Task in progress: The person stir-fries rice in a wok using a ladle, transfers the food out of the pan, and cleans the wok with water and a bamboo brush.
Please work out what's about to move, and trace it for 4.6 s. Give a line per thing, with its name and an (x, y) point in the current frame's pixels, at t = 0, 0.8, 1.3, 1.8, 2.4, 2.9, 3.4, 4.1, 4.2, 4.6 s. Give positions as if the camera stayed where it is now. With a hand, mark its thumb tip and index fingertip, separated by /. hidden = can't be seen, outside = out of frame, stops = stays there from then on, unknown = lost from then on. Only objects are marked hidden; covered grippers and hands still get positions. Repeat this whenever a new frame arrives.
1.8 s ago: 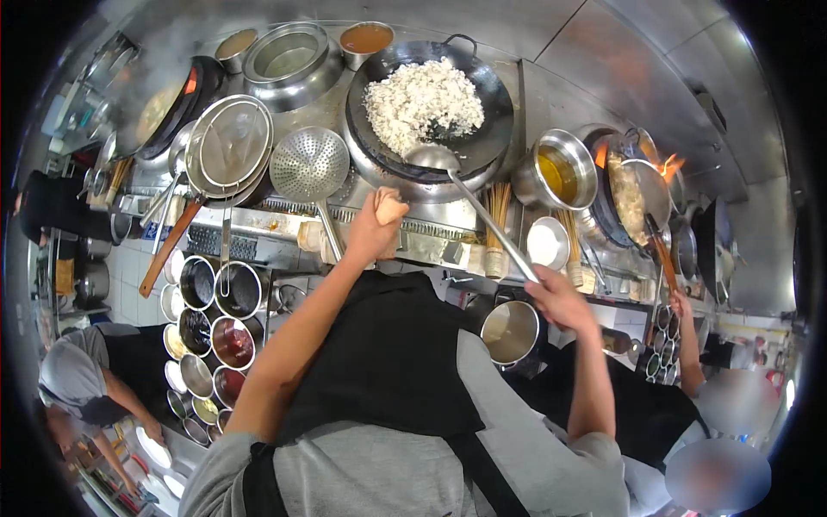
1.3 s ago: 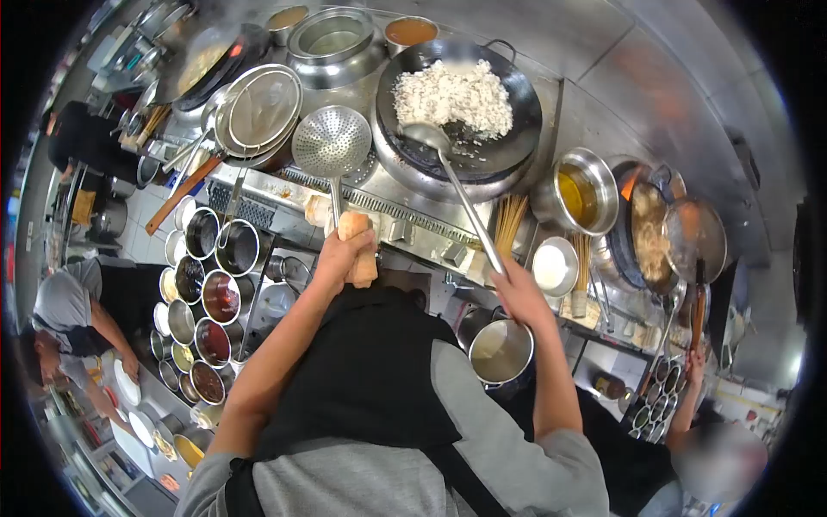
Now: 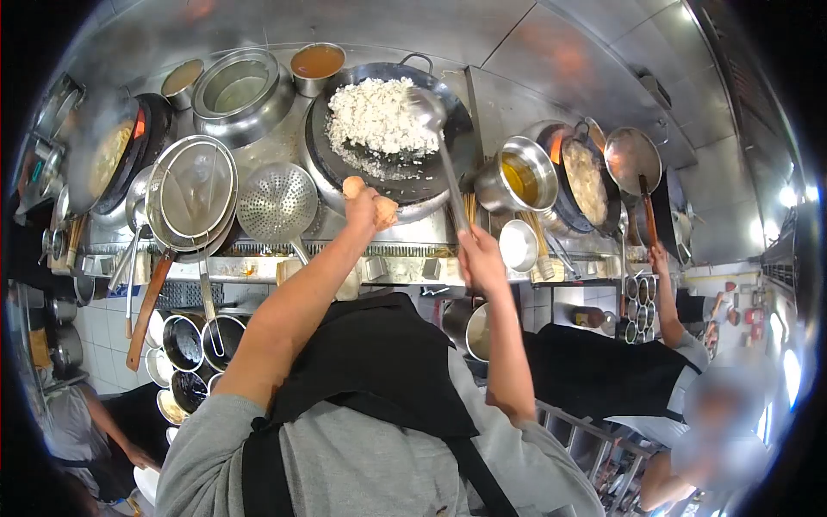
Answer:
black wok: (393, 133) (391, 134) (388, 135) (390, 137) (392, 148) (381, 179) (386, 165) (393, 135) stops
long steel ladle: (447, 168) (417, 169) (388, 163) (440, 199) (453, 225) (454, 226) (443, 224) (419, 215) stops
orange cloth: (373, 202) (375, 202) (374, 201) (374, 201) (387, 229) (363, 290) (363, 278) (375, 200) (375, 200) (369, 388)
left hand: (376, 192)/(373, 193) (378, 190)/(370, 192) (378, 189)/(375, 193) (376, 188)/(374, 194) (390, 216)/(395, 220) (360, 273)/(364, 277) (367, 265)/(366, 263) (379, 187)/(382, 191) (379, 187)/(382, 195) (378, 383)/(379, 382)
right hand: (462, 231)/(457, 237) (428, 221)/(425, 224) (408, 213)/(409, 195) (465, 258)/(469, 246) (494, 272)/(492, 270) (489, 299)/(489, 281) (468, 310)/(464, 302) (435, 319)/(430, 323) (439, 337)/(441, 339) (450, 406)/(449, 409)

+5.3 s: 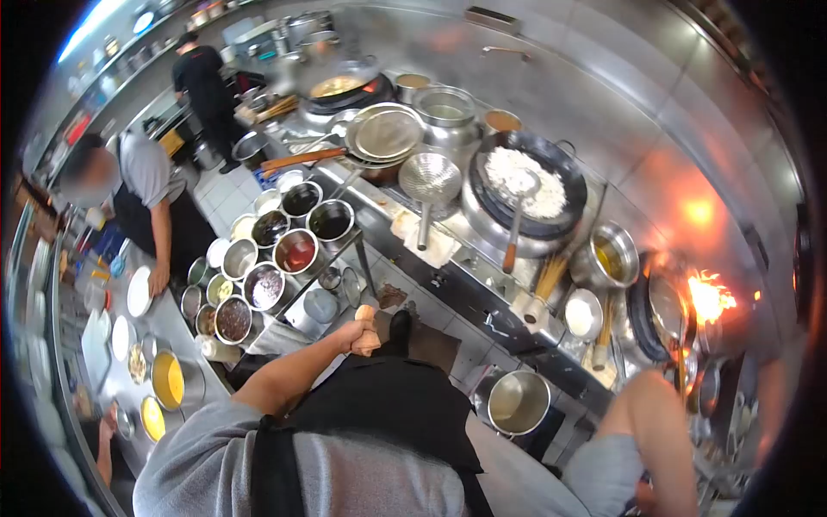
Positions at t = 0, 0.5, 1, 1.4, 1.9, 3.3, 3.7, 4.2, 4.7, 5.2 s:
long steel ladle: (518, 217) (518, 217) (518, 217) (531, 178) (565, 73) (549, 144) (564, 160) (551, 153) (538, 140) (563, 126)
orange cloth: (366, 331) (330, 331) (341, 295) (460, 202) (503, 197) (502, 198) (461, 207) (491, 214) (462, 242) (474, 231)
left hand: (376, 327)/(377, 328) (337, 324)/(344, 325) (349, 289)/(356, 294) (464, 215)/(466, 195) (498, 206)/(499, 192) (498, 205)/(499, 191) (471, 195)/(466, 199) (495, 206)/(497, 211) (469, 229)/(473, 236) (480, 219)/(481, 222)
right hand: (615, 375)/(598, 380) (487, 217)/(476, 205) (535, 253)/(546, 247) (529, 195)/(539, 184) (642, 60)/(634, 73) (573, 130)/(565, 133) (625, 167)/(613, 172) (592, 125)/(578, 137) (556, 124)/(551, 135) (612, 86)/(600, 98)

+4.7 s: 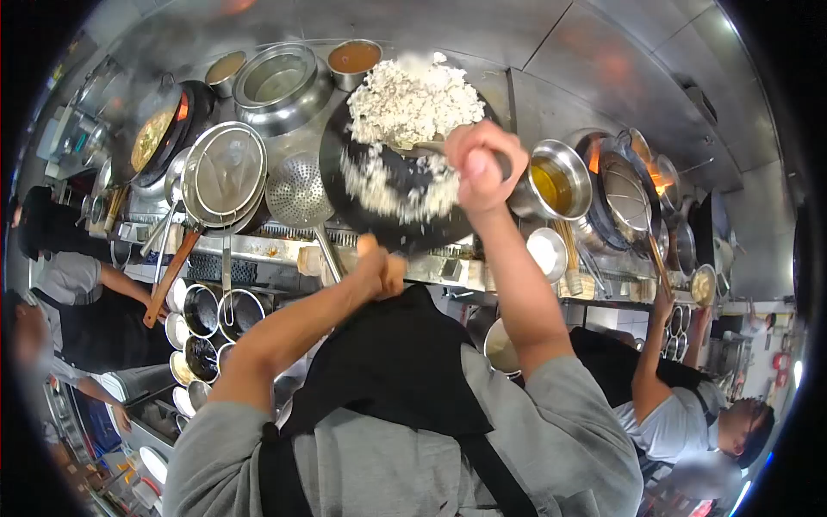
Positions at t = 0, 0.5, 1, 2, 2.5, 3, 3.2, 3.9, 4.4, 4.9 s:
black wok: (411, 158) (421, 144) (419, 130) (418, 129) (422, 128) (416, 139) (422, 135) (416, 131) stops
long steel ladle: (439, 149) (475, 100) (476, 116) (455, 114) (394, 160) (482, 157) (425, 159) (487, 124) (459, 122) (494, 122)
orange cloth: (384, 262) (390, 243) (396, 197) (395, 198) (375, 183) (402, 210) (383, 236) (396, 207) (398, 197) (398, 199)
left hand: (383, 240)/(392, 249) (389, 226)/(392, 226) (398, 180)/(399, 186) (396, 184)/(398, 189) (394, 180)/(400, 185) (399, 192)/(407, 198) (384, 225)/(389, 228) (395, 194)/(396, 194) (399, 181)/(402, 187) (395, 183)/(398, 188)
right hand: (475, 137)/(467, 148) (570, 18)/(546, 44) (618, 122)/(589, 144) (504, 62)/(495, 79) (415, 165)/(413, 175) (587, 93)/(561, 118) (443, 165)/(444, 162) (626, 32)/(591, 59) (547, 65)/(524, 87) (558, 73)/(548, 95)

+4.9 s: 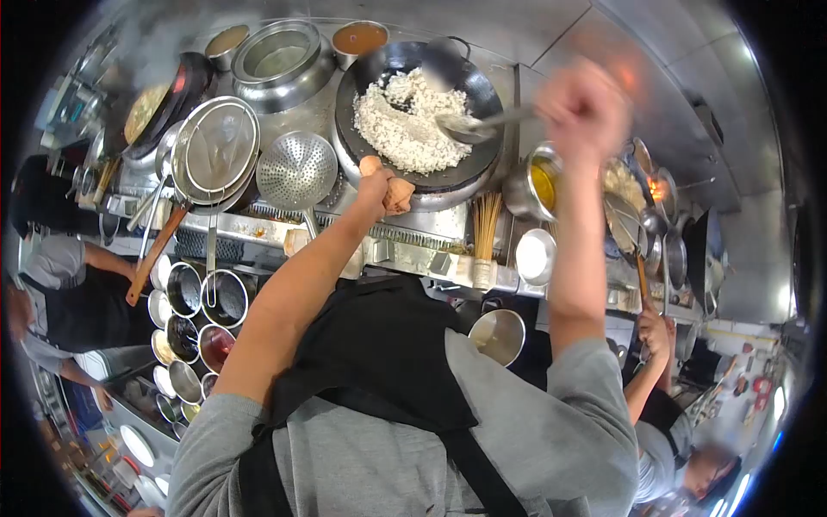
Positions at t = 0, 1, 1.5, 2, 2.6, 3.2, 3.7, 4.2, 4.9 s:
black wok: (419, 116) (414, 128) (421, 131) (420, 122) (419, 117) (420, 115) (421, 116) (412, 133) (421, 121)
long steel ladle: (501, 119) (480, 178) (435, 135) (432, 194) (437, 168) (448, 190) (417, 179) (457, 233) (444, 211)
orange cloth: (392, 187) (392, 205) (369, 209) (390, 187) (394, 185) (393, 184) (392, 187) (383, 220) (370, 215)
left hand: (390, 171)/(392, 176) (391, 183)/(400, 190) (373, 191)/(375, 197) (388, 172)/(391, 175) (393, 165)/(389, 170) (393, 171)/(395, 175) (394, 172)/(394, 177) (383, 198)/(389, 203) (369, 203)/(367, 199)
right hand: (577, 76)/(564, 97) (604, 128)/(554, 147) (485, 51)/(474, 85) (452, 222)/(430, 220) (449, 232)/(456, 228) (461, 252)/(474, 240) (431, 230)/(433, 235) (498, 298)/(495, 294) (465, 280)/(470, 277)

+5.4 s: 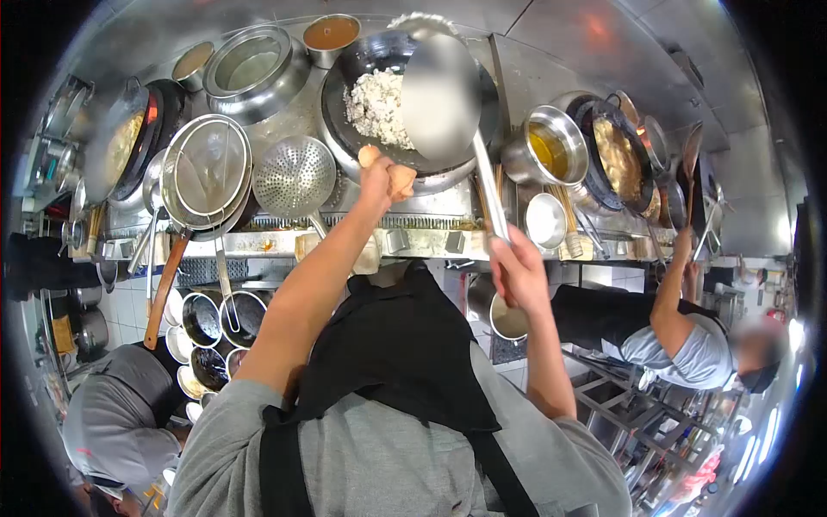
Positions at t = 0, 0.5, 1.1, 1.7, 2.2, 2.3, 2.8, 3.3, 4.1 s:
long steel ladle: (483, 162) (449, 161) (449, 164) (449, 164) (449, 164) (449, 164) (449, 164) (449, 164) (493, 140)
orange cloth: (393, 174) (384, 187) (327, 269) (330, 265) (300, 287) (297, 282) (320, 216) (450, 242) (400, 246)
left hand: (391, 161)/(393, 163) (387, 167)/(389, 174) (329, 255)/(329, 251) (331, 252)/(336, 249) (297, 276)/(309, 269) (293, 268)/(311, 257) (321, 206)/(346, 195) (408, 206)/(422, 196) (419, 243)/(397, 219)
right hand: (494, 243)/(487, 233) (481, 219)/(487, 218) (392, 79)/(391, 73) (401, 66)/(405, 65) (411, 60)/(408, 58) (417, 59)/(409, 56) (502, 265)/(516, 249) (487, 260)/(502, 250) (499, 184)/(491, 184)

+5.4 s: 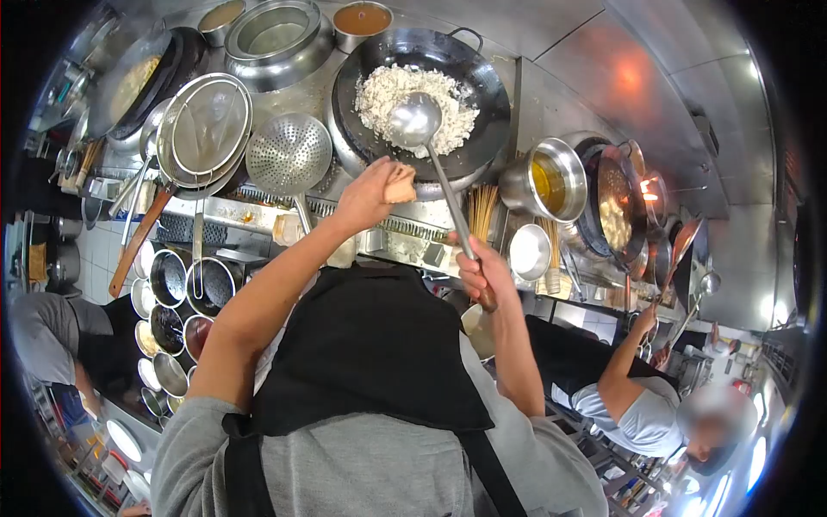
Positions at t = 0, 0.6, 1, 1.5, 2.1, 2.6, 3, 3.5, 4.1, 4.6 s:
black wok: (421, 106) (421, 105) (421, 106) (423, 105) (408, 130) (425, 107) stops
long steel ladle: (447, 191) (486, 222) (472, 196) (459, 204) (468, 191) (488, 169) (482, 154) (436, 120) (461, 183) (484, 210)
orange cloth: (399, 186) (387, 173) (388, 176) (389, 173) (356, 228) (388, 176) (389, 175) (387, 182) (377, 188) (391, 175)
left hand: (388, 195)/(393, 166) (392, 157)/(388, 161) (389, 159)/(389, 163) (394, 158)/(391, 161) (363, 214)/(363, 214) (393, 162)/(390, 162) (392, 162)/(390, 162) (395, 166)/(395, 174) (378, 157)/(383, 171) (395, 158)/(395, 163)
right hand: (476, 236)/(453, 239) (525, 294)/(520, 285) (503, 266)/(498, 254) (494, 266)/(489, 263) (483, 283)/(487, 275) (476, 203)/(478, 209) (474, 189)/(468, 191) (438, 155)/(435, 162) (504, 275)/(492, 269) (528, 282)/(519, 277)

